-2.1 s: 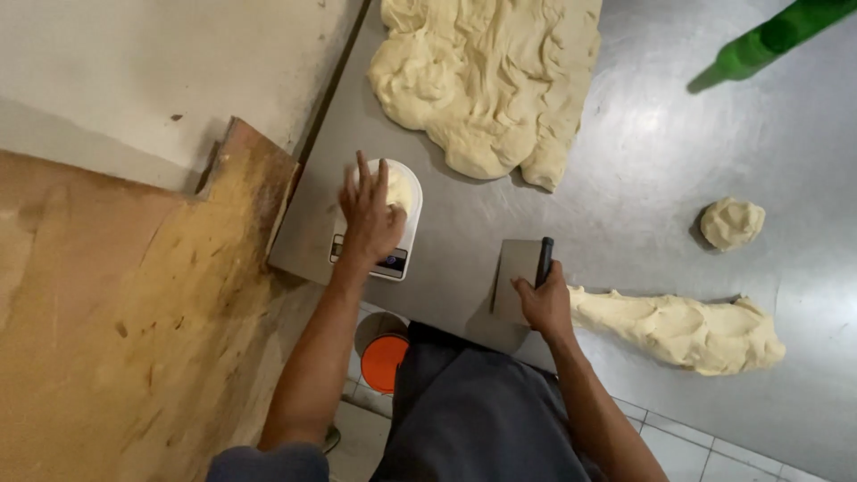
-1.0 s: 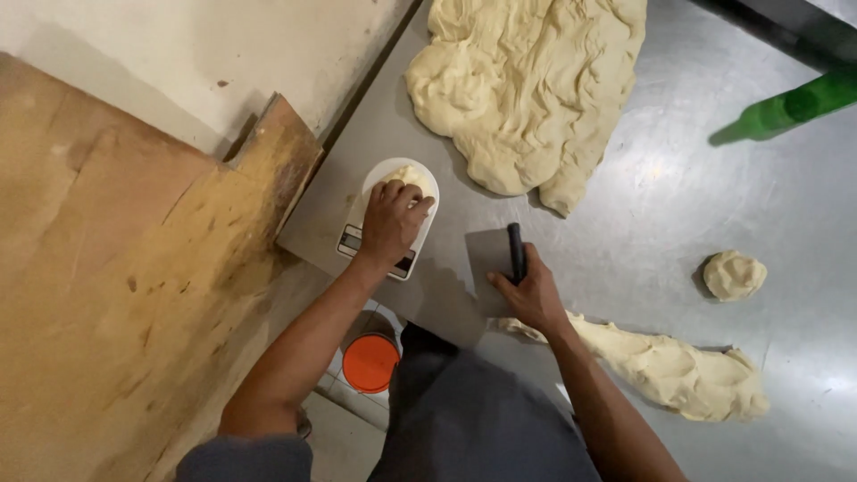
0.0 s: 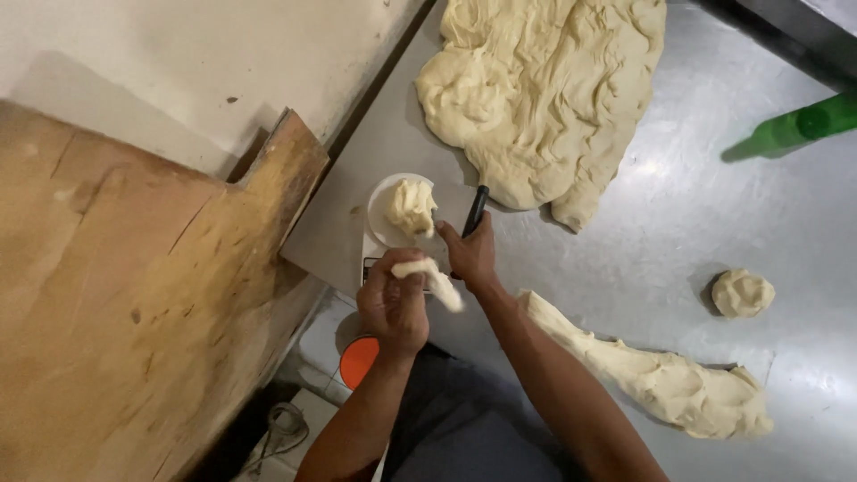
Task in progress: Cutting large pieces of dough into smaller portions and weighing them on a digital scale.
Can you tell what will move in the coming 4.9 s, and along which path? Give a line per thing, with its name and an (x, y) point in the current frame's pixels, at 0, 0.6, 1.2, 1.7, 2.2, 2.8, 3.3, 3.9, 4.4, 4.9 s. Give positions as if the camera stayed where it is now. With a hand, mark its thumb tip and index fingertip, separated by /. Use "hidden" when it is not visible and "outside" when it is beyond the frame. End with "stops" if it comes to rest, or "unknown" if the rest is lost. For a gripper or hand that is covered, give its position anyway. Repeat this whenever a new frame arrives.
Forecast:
metal dough scraper with black handle: (462, 217) (589, 308) (521, 298) (447, 215) (583, 250) (540, 297) (449, 240) (540, 224) (571, 308) (572, 312)
left hand: (413, 267)/(412, 251) (522, 326)/(528, 303) (430, 233)/(436, 211) (451, 257)/(453, 244) (528, 324)/(527, 312) (463, 262)/(461, 246) (417, 223)/(416, 210) (518, 333)/(523, 307) (526, 323)/(521, 311) (518, 323)/(525, 306)
right hand: (440, 223)/(461, 218) (585, 306)/(605, 297) (513, 303)/(531, 299) (435, 233)/(457, 227) (578, 248)/(594, 233) (535, 296)/(549, 289) (444, 241)/(464, 233) (533, 226)/(540, 222) (568, 306)/(581, 296) (567, 310)/(583, 309)

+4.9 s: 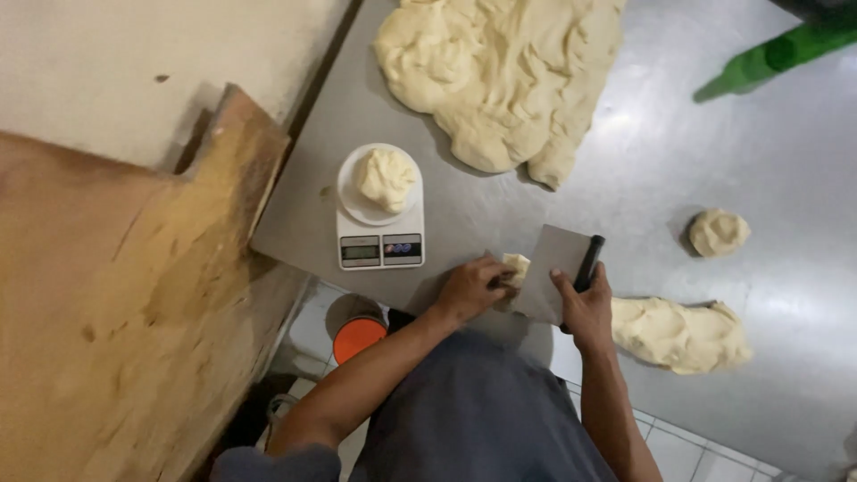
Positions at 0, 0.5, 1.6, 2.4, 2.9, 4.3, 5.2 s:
metal dough scraper with black handle: (558, 272) (535, 287) (533, 287) (638, 330) (566, 286) (576, 318) (396, 205)
small dough portion: (384, 178) (384, 178) (400, 182) (623, 202) stops
small dough portion: hidden hidden hidden hidden (523, 293) (384, 186) (384, 186)
left hand: (506, 289)/(511, 271) (504, 282)/(502, 272) (425, 197)/(407, 159) (648, 249)/(643, 201) (534, 317)/(556, 277) (549, 319)/(541, 311) (363, 205)/(357, 192)
right hand: (554, 270)/(569, 268) (527, 289)/(551, 285) (527, 285)/(544, 281) (633, 327)/(642, 325) (556, 295)/(583, 291) (574, 325)/(593, 307) (395, 219)/(414, 196)

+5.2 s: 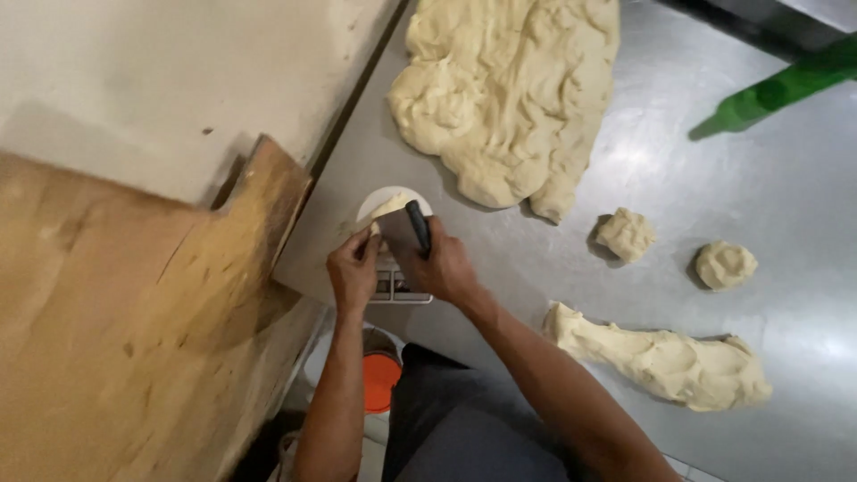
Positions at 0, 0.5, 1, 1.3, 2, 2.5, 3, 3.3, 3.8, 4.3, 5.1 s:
metal dough scraper with black handle: (404, 236) (400, 224) (579, 286) (570, 338) (559, 322) (568, 342) (557, 340) (553, 336) (576, 341) (651, 378) (642, 342)
small dough portion: (388, 208) (388, 208) (388, 208) (388, 208) (388, 208) (388, 208) (388, 208) (388, 208) (374, 203) (690, 160) (673, 176)
left hand: (375, 236)/(370, 225) (412, 287)/(418, 278) (540, 335)/(543, 323) (541, 330)/(540, 317) (406, 222)/(398, 215) (528, 324)/(536, 314) (527, 328)/(522, 322) (509, 306)/(509, 281) (395, 195)/(386, 190) (764, 209)/(753, 145) (609, 363)/(629, 319)
right hand: (404, 248)/(421, 228) (404, 237)/(418, 215) (568, 289)/(584, 277) (565, 341)/(586, 335) (540, 325)/(564, 319) (559, 335)/(574, 327) (547, 340)/(569, 336) (546, 336)/(571, 332) (576, 338)/(589, 333) (649, 375)/(661, 367) (637, 355)/(663, 348)

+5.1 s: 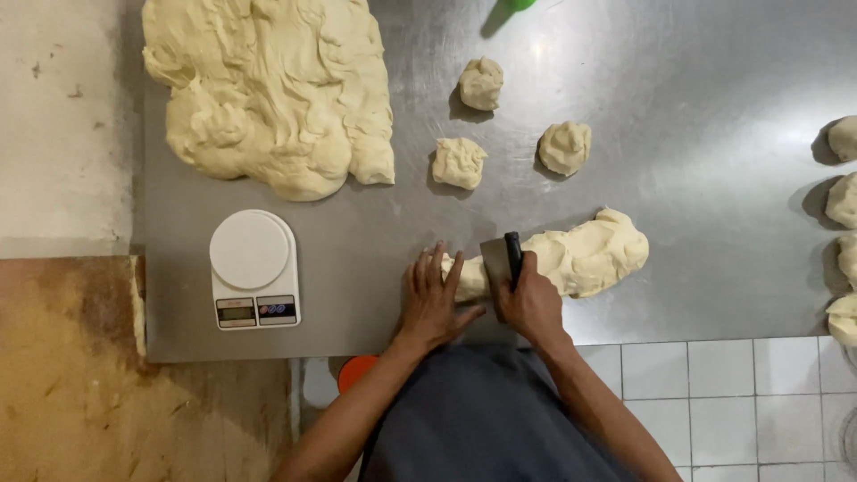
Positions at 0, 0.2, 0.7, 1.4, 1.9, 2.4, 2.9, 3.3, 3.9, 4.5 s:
metal dough scraper with black handle: (501, 266) (487, 259) (478, 274) (522, 276) (510, 285) (482, 284) (474, 275) (507, 275) (489, 290) (482, 286)
small dough portion: (465, 277) (457, 274) (281, 263) (245, 251) stops
left hand: (472, 302)/(464, 256) (459, 306)/(459, 257) (295, 267)/(250, 244) (489, 295)/(480, 274) (480, 305)/(476, 294) (457, 301)/(453, 294) (269, 249)/(235, 237) (483, 306)/(483, 287) (462, 299)/(461, 291) (389, 283)/(386, 280)
right hand: (500, 281)/(522, 263) (481, 278)/(501, 261) (474, 267)/(481, 262) (516, 281)/(531, 262) (506, 295)/(523, 273) (467, 292)/(488, 281) (467, 277)/(481, 266) (500, 275)/(515, 263) (480, 294)/(501, 282) (473, 289)/(492, 277)

